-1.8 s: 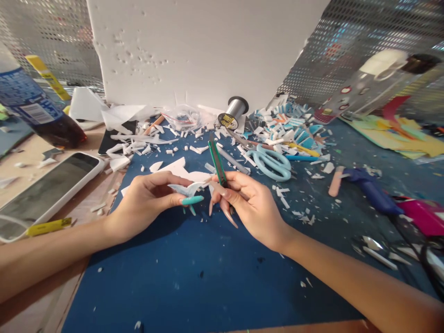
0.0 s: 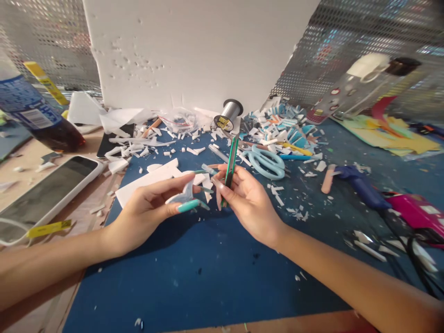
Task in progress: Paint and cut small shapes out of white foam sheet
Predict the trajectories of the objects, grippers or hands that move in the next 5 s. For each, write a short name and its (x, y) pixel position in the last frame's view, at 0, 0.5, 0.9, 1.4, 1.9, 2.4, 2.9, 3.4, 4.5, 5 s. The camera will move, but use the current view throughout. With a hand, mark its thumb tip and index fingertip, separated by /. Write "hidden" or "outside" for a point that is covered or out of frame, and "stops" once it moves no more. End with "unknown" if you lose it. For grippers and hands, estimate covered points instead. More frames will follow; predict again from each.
green utility knife: (232, 162) (215, 170) (207, 181) (207, 187) (205, 188) (205, 190) (205, 193) (206, 188) (205, 191) (204, 193)
left hand: (192, 202)/(197, 174) (189, 206)/(187, 174) (193, 207)/(191, 183) (190, 207)/(191, 189) (190, 204)/(193, 191) (191, 203)/(195, 191) (189, 201)/(192, 184) (188, 204)/(193, 189) (189, 203)/(193, 189) (189, 203)/(192, 180)
right hand: (213, 182)/(218, 174) (214, 183)/(221, 194) (217, 186)/(218, 190) (218, 191)/(204, 182) (216, 195)/(205, 189) (214, 196)/(203, 191) (215, 196)/(202, 192) (217, 192)/(204, 184) (214, 197)/(201, 191) (215, 197)/(201, 192)

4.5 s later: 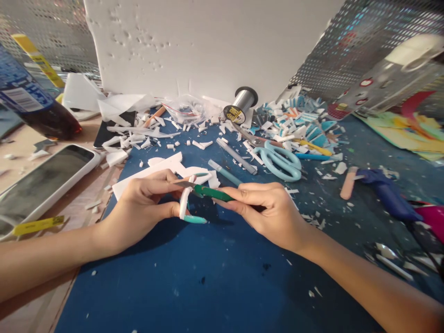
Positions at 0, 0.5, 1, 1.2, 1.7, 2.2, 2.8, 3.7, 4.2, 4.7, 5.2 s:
green utility knife: (213, 193) (212, 195) (211, 198) (212, 199) (232, 168) (231, 167) (232, 168) (213, 202) (212, 202) stops
small blue-painted foam shape: (185, 200) (185, 199) (185, 198) (186, 199) (184, 182) (181, 173) (181, 174) (182, 195) (183, 196) (183, 199) (185, 202)
left hand: (194, 206)/(200, 191) (194, 206)/(199, 181) (191, 206)/(199, 179) (193, 208)/(201, 182) (194, 191)/(198, 172) (179, 172)/(189, 160) (178, 170)/(191, 163) (193, 213)/(189, 186) (192, 213)/(186, 188) (192, 215)/(188, 190) (193, 217)/(194, 193)
right hand: (223, 200)/(208, 193) (225, 201)/(208, 194) (225, 202)/(209, 196) (221, 210)/(207, 204) (234, 180)/(221, 166) (234, 182)/(219, 165) (237, 183)/(222, 163) (233, 198)/(214, 198) (236, 197)/(213, 197) stops

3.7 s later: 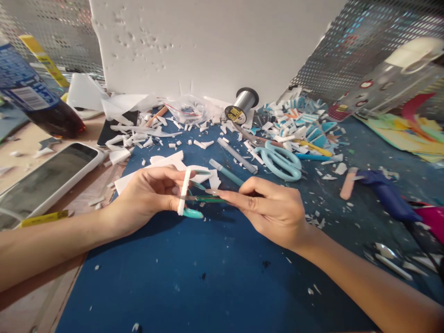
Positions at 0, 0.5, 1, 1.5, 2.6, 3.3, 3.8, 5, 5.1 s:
green utility knife: (214, 200) (213, 200) (211, 202) (210, 201) (236, 166) (231, 175) (250, 190) (221, 182) (220, 182)
small blue-painted foam shape: (185, 191) (185, 193) (185, 196) (187, 198) hidden (187, 172) (190, 189) (188, 178) (188, 179)
curved white foam offcut: (198, 173) (198, 173) (198, 173) (198, 173) (198, 173) (198, 173) (192, 163) stops
small pointed white foam scrap: (214, 182) (214, 182) (214, 182) (214, 182) (214, 182) (214, 182) (213, 172) stops
right hand: (234, 196)/(215, 195) (237, 195)/(215, 195) (239, 196)/(215, 195) (239, 195)/(214, 195) (245, 184)/(230, 163) (238, 177)/(226, 194) (246, 179)/(245, 199) (228, 196)/(223, 195) (227, 193)/(223, 193)

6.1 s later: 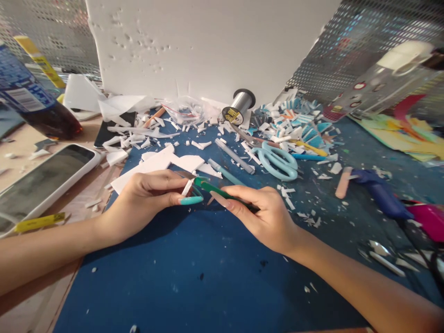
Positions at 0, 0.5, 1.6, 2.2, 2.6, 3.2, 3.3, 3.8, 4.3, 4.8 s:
green utility knife: (213, 190) (212, 192) (209, 197) (211, 196) (223, 181) (205, 196) (205, 198) (240, 168) (212, 188) (210, 192)
small blue-painted foam shape: (187, 188) (187, 188) (188, 187) (187, 188) (191, 193) (197, 212) (198, 212) (202, 211) (194, 210) (194, 209)
left hand: (188, 194)/(200, 187) (191, 194)/(195, 190) (189, 195)/(195, 193) (193, 193)/(193, 187) (191, 199)/(198, 187) (197, 223)/(194, 206) (198, 225)/(194, 208) (193, 214)/(200, 201) (194, 216)/(192, 190) (198, 220)/(198, 187)
right hand: (220, 199)/(211, 196) (218, 202)/(207, 201) (214, 206)/(207, 217) (218, 207)/(208, 220) (219, 200)/(213, 197) (194, 223)/(206, 222) (195, 223)/(207, 224) (226, 180)/(216, 195) (201, 202)/(215, 217) (202, 203)/(209, 209)

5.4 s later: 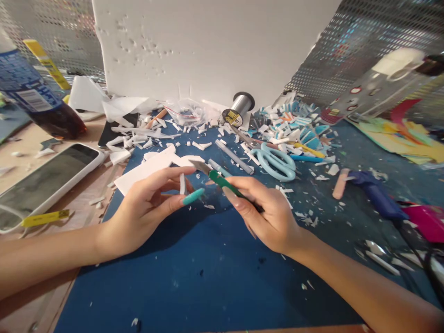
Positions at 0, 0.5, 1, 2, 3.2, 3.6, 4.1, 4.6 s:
green utility knife: (225, 185) (218, 188) (216, 189) (216, 190) (231, 160) (219, 188) (221, 184) (222, 183)
small blue-painted foam shape: (182, 185) (188, 187) (189, 189) (189, 190) (189, 184) stops
left hand: (186, 193)/(195, 178) (191, 194)/(198, 190) (190, 193)/(199, 195) (192, 194)/(198, 202) (195, 196)/(197, 191) (194, 195)/(201, 186) stops
right hand: (229, 195)/(218, 189) (224, 195)/(216, 194) (225, 196)/(212, 193) (228, 195)/(213, 193) (235, 170)/(239, 189) (226, 187)/(224, 194) (228, 185)/(230, 195) (229, 186)/(233, 196)

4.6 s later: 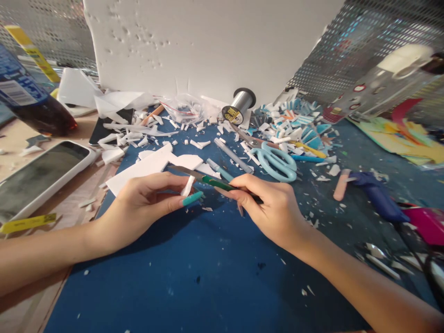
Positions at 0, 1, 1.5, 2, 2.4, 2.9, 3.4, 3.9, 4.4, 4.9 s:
green utility knife: (221, 185) (218, 191) (219, 188) (216, 191) (214, 194) (212, 200) (215, 200) (216, 194) (211, 200) (208, 210)
small blue-painted foam shape: (189, 186) (186, 187) (186, 187) (188, 191) (188, 193) (188, 194) stops
left hand: (191, 198)/(198, 187) (187, 195)/(201, 188) (187, 196)/(200, 189) (188, 198)/(204, 190) (187, 199)/(203, 193) (188, 201)/(200, 196) stops
right hand: (228, 188)/(232, 199) (221, 194)/(225, 204) (226, 192)/(225, 198) (223, 194)/(223, 200) (221, 196)/(223, 205) (219, 202)/(222, 212) (218, 202)/(225, 213) (225, 196)/(223, 205) (219, 202)/(221, 213) (212, 210)/(219, 221)

